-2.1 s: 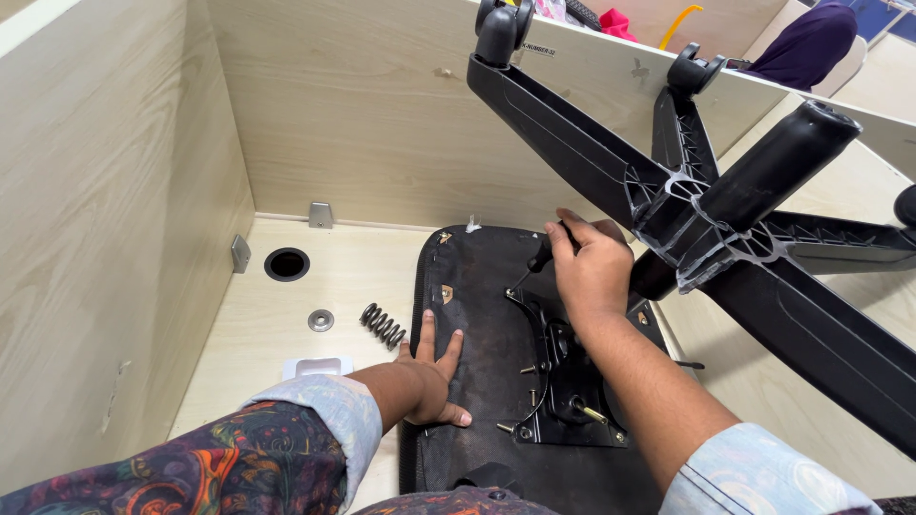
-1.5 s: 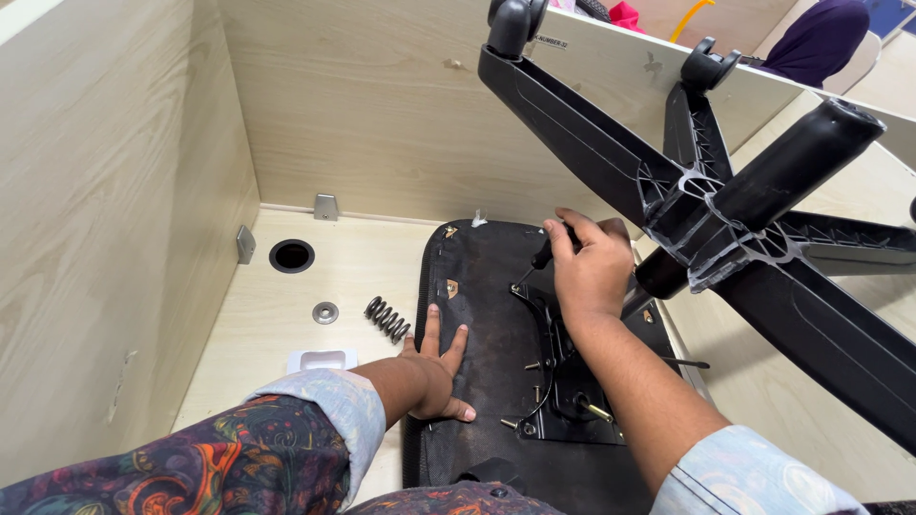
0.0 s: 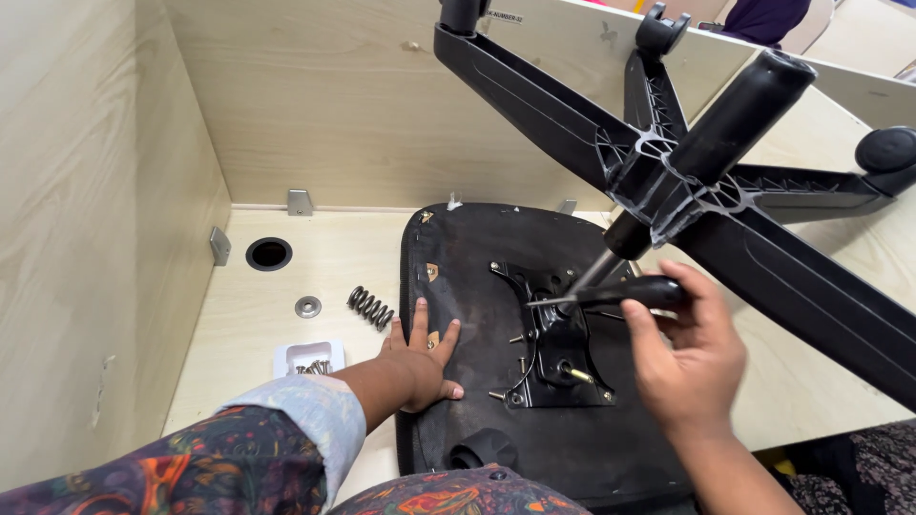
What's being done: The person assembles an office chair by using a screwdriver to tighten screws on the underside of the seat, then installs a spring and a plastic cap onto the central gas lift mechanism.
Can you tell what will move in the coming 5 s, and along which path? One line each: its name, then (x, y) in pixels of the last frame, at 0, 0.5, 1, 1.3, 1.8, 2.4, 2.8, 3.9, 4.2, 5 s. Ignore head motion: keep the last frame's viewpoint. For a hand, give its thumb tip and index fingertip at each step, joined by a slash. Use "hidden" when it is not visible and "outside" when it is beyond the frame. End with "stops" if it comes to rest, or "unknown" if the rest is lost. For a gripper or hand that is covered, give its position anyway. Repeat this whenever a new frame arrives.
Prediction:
black-handled screwdriver: (608, 295) (718, 387) (663, 393) (642, 381) (640, 370) (625, 360) (640, 352) stops
large black plastic knob cap: (482, 451) (482, 451) (482, 451) (482, 451) (482, 451) (482, 451) (484, 459) (545, 359) (560, 363) (601, 375)
small black plastic sleeve: hidden hidden hidden hidden hidden hidden hidden (541, 377) (547, 376) (563, 373)
left hand: (465, 394)/(458, 322) (452, 394)/(461, 336) (449, 397)/(460, 339) (451, 393)/(466, 338) (406, 360)/(402, 333) (358, 349)/(356, 331) (510, 472)/(492, 397) (555, 322)/(568, 354) (558, 325)/(589, 352) (566, 326)/(573, 353)
right hand: (631, 306)/(663, 266) (754, 412)/(780, 419) (679, 414)/(703, 426) (643, 407)/(673, 403) (640, 402)/(657, 392) (636, 411)/(654, 385) (628, 440)/(666, 395) (610, 394)/(611, 334) (598, 405)/(604, 335) (599, 411)/(631, 349)

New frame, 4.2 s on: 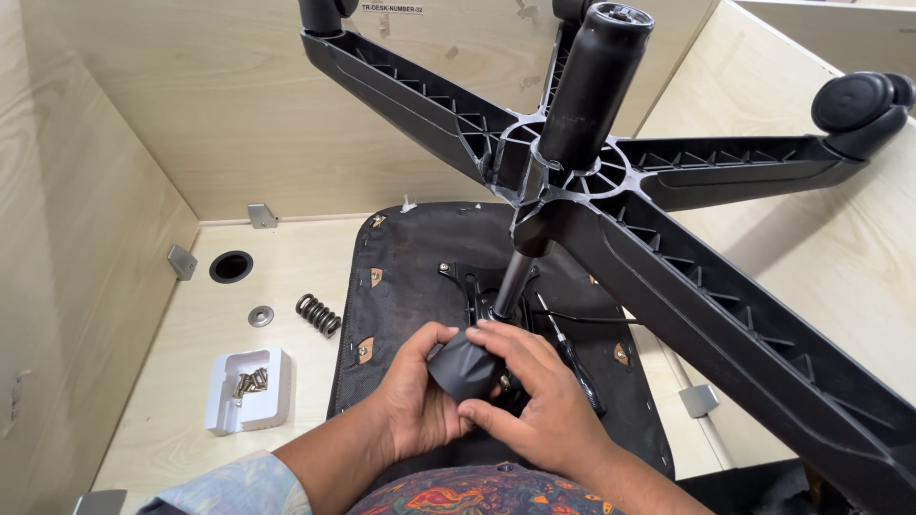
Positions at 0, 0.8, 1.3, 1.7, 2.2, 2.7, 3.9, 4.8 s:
large black plastic knob cap: (465, 366) (506, 378) (503, 381) (517, 401) (507, 403) (517, 404) (522, 328) (548, 327)
small black plastic sleeve: (444, 381) (459, 377) (431, 370) (445, 383) (449, 392) (457, 411) (476, 384) (483, 393)
left hand: (450, 328)/(490, 354) (459, 329)/(476, 356) (426, 323)/(447, 344) (453, 343)/(459, 352) (460, 351)/(470, 357) (471, 386)/(496, 377) (487, 366)/(509, 351) (492, 376)/(525, 340)
right hand: (469, 412)/(474, 337) (480, 417)/(513, 350) (483, 419)/(522, 346) (497, 430)/(522, 360) (494, 431)/(516, 364) (511, 437)/(521, 368) (500, 366)/(531, 298) (523, 354)/(564, 292)

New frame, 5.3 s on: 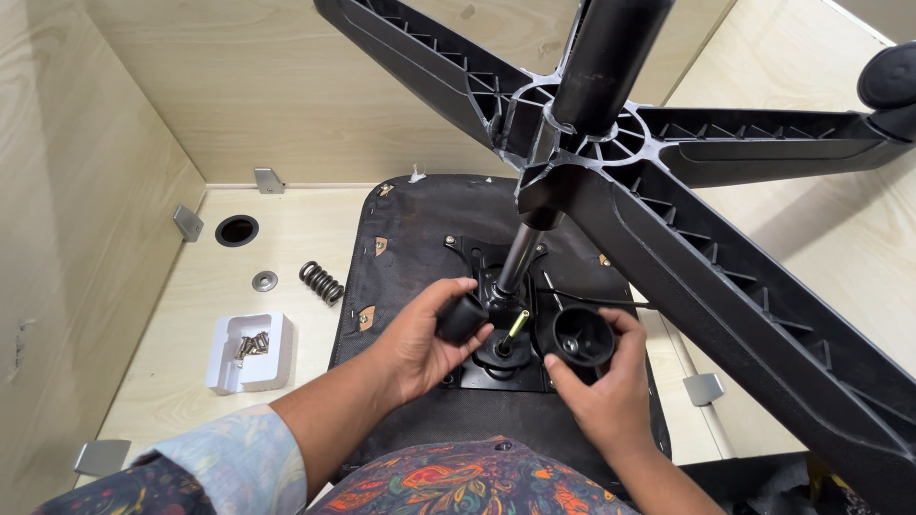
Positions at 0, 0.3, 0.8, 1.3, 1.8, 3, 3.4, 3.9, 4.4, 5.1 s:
large black plastic knob cap: (581, 339) (569, 377) (571, 391) (571, 401) (569, 403) stops
small black plastic sleeve: (461, 318) (504, 298) (519, 332) (511, 344) (510, 346) (507, 343) stops
metal coil spring: (321, 282) (321, 282) (321, 282) (321, 282) (321, 282) hidden (317, 296) (380, 243) (518, 276) (527, 317)
left hand: (467, 284)/(477, 291) (522, 314)/(485, 271) (523, 362)/(520, 313) (512, 366)/(506, 322) (497, 370)/(495, 302) (342, 284)/(323, 277) (332, 289)/(318, 280) (407, 261)/(360, 205) (534, 307)/(504, 246) (525, 348)/(527, 291)
right hand: (551, 358)/(603, 313) (548, 404)/(590, 352) (548, 416)/(590, 361) (545, 425)/(587, 368) (544, 429)/(589, 368) (542, 428)/(580, 364) (538, 427)/(576, 361) (542, 428)/(580, 364) stops

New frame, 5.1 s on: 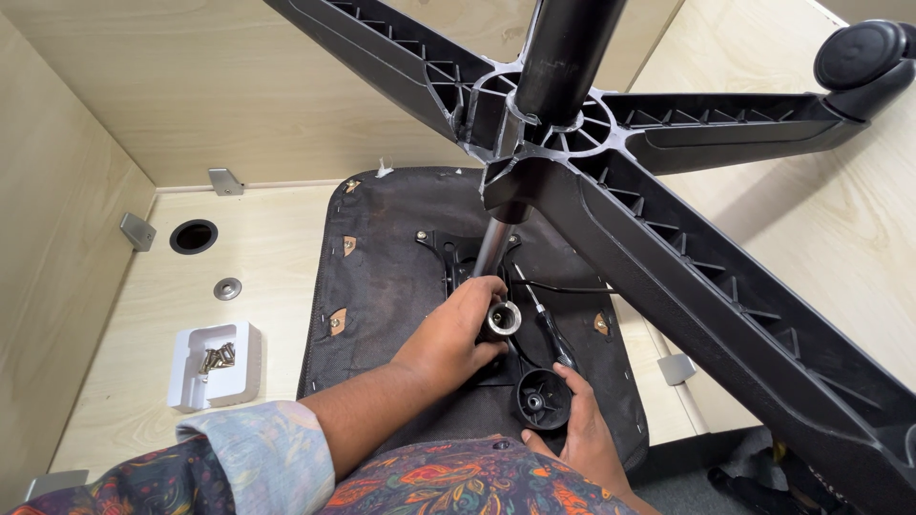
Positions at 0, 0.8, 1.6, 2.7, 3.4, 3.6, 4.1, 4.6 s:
metal coil spring: (502, 318) (490, 314) (496, 334) stops
thin black chair adjustment lever: (574, 289) (574, 289) (574, 289) (561, 281) (558, 284) (557, 290) (559, 276) (555, 287)
left hand: (502, 349)/(502, 291) (500, 354)/(491, 296) (504, 363)/(491, 319) stops
right hand: (524, 433)/(560, 362) (524, 430)/(560, 363) (560, 318)/(576, 270) (568, 280)/(569, 293) (565, 281)/(568, 304) (566, 289)/(563, 298) (566, 276)/(563, 284) (565, 294)/(557, 285)

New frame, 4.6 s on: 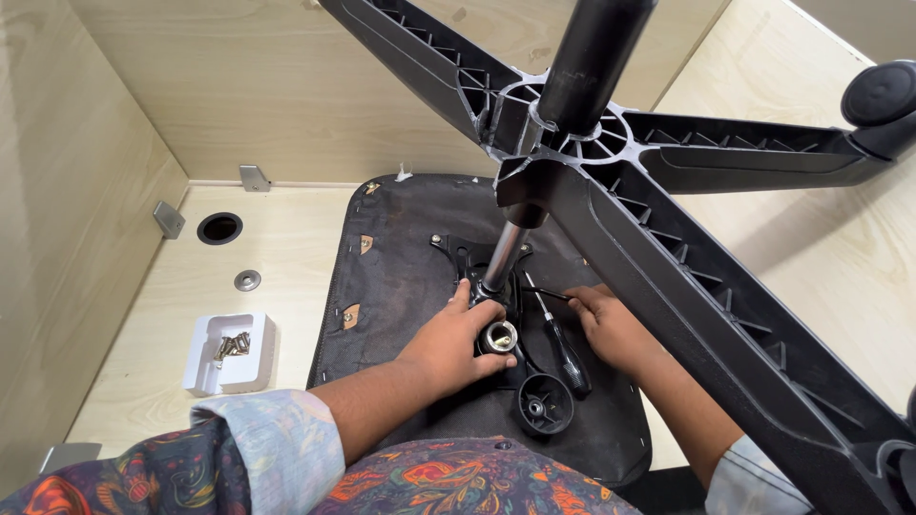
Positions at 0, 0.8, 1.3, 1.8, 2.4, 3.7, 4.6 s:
round metal washer: (248, 280) (248, 280) (247, 280) (307, 278) (421, 274) (508, 341) (519, 325)
thin black chair adjustment lever: (565, 298) (586, 297) stops
left hand: (511, 368)/(504, 315) (316, 294)/(300, 270) (258, 303)/(247, 274) (247, 296)/(246, 275) (409, 285)/(414, 272) (501, 356)/(505, 317) (501, 352)/(498, 326)
right hand: (575, 304)/(567, 294) (499, 349)/(504, 316) (490, 364)/(525, 303) (491, 365)/(530, 303) (519, 333)/(522, 315) (526, 339)/(517, 355) (537, 323)/(533, 343)

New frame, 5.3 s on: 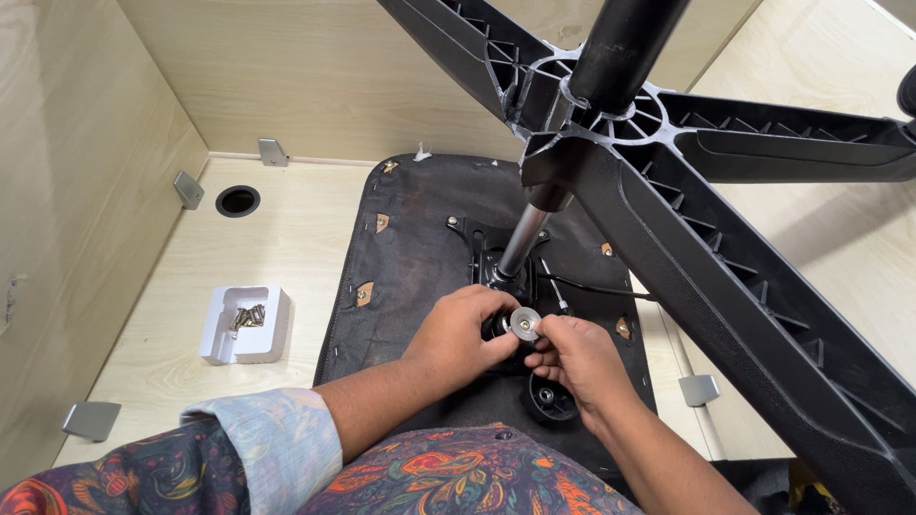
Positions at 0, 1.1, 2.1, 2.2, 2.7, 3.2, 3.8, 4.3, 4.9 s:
large black plastic knob cap: (552, 396) (545, 387) (588, 370) (606, 353) (596, 328) (593, 325) (566, 323) (532, 321) (521, 324)
left hand: (513, 338)/(516, 311) (511, 342)/(502, 284) (508, 337)/(500, 281) (503, 331)/(495, 278) (427, 342)/(431, 306) (406, 348)/(417, 318) (404, 341)/(416, 323) (423, 350)/(427, 321) (449, 362)/(446, 320)
right hand: (541, 325)/(536, 340) (513, 384)/(526, 381) (564, 388)/(614, 357) (585, 361)/(633, 338) (622, 323)/(598, 317) (591, 328)/(607, 295) (556, 339)/(585, 291) (518, 353)/(543, 287) (507, 353)/(523, 296)

